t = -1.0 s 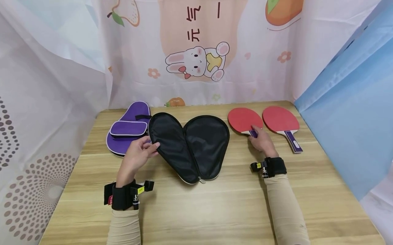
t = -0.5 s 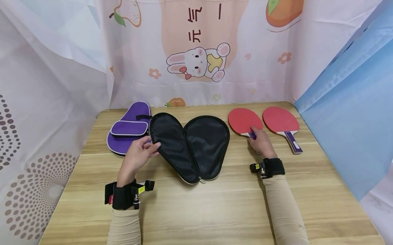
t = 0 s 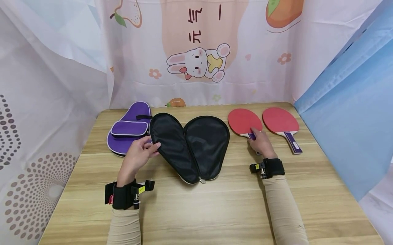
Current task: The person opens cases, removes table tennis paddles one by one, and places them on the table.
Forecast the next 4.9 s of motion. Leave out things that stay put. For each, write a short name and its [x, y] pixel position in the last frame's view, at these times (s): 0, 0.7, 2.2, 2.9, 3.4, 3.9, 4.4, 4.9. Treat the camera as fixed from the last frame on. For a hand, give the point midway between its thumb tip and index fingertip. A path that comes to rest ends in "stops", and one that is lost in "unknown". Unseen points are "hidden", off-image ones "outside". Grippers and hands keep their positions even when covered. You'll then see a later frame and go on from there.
maroon paddle case with black lining: [196, 147] [195, 148] [195, 146] [195, 145] [199, 143] [204, 146] stops
left hand: [160, 142] [161, 145] [163, 147] [170, 140] [179, 145] [186, 147] [192, 150] [216, 159]
right hand: [255, 134] [256, 134] [172, 160] [179, 155] [204, 143] [217, 140] [213, 145] [219, 146]

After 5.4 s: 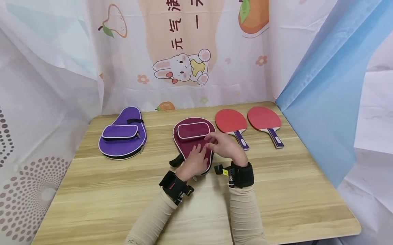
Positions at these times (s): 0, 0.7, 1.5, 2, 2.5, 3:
maroon paddle case with black lining: [194, 143] [193, 141] [190, 132] [188, 127] stops

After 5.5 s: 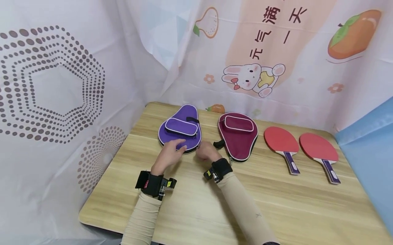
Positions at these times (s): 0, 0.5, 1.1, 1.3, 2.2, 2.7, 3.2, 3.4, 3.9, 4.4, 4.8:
purple paddle case: [181, 130] [194, 139] [197, 140] [198, 140] [197, 140] [197, 140] [197, 143] [196, 146] [201, 147] stops
left hand: [189, 144] [206, 141] [211, 146] [210, 145] [210, 145] [210, 144] [209, 142] [207, 141] [195, 137] [193, 142] [193, 142]
right hand: [204, 155] [219, 163] [223, 163] [220, 166] [198, 175] [198, 175] [203, 177] [210, 180] [231, 168] stops

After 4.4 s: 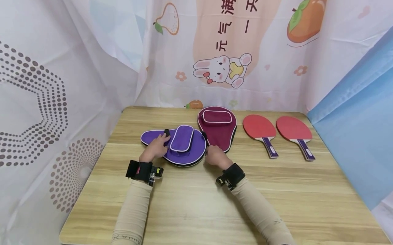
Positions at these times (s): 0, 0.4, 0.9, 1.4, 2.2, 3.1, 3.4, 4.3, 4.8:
purple paddle case: [177, 144] [178, 145] [177, 144] [177, 144] [178, 144] [169, 147] [170, 140] stops
left hand: [171, 141] [171, 141] [171, 141] [170, 141] [170, 141] [157, 139] [163, 141] [169, 144] [170, 144]
right hand: [212, 158] [211, 160] [202, 171] [190, 175] [189, 176] [188, 176] [198, 156] [195, 152] [181, 161]

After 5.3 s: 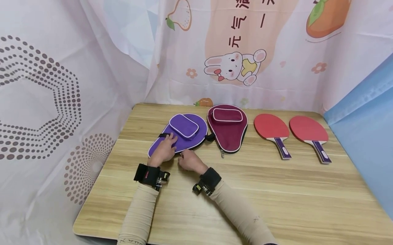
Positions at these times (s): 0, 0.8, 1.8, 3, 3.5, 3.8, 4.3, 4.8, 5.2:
purple paddle case: [181, 135] [182, 135] [178, 142] [185, 136] stops
left hand: [179, 142] [180, 142] [180, 144] [203, 149] unknown
right hand: [184, 163] [184, 162] [197, 162] [211, 150] [212, 159] [211, 168] [201, 179] stops

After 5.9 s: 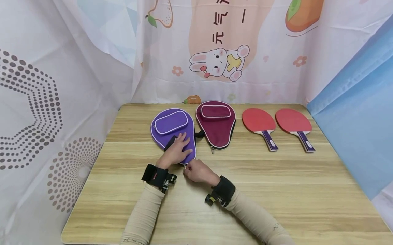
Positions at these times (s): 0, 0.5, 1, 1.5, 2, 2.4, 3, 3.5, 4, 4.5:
purple paddle case: [174, 134] [174, 134] [174, 134] [173, 134] [174, 135] [173, 135] [170, 133] [164, 135] [155, 139] [149, 142]
right hand: [190, 175] [193, 169] [198, 152] [197, 148] [196, 146] [195, 146] [190, 147] [172, 154] [155, 163] [151, 170]

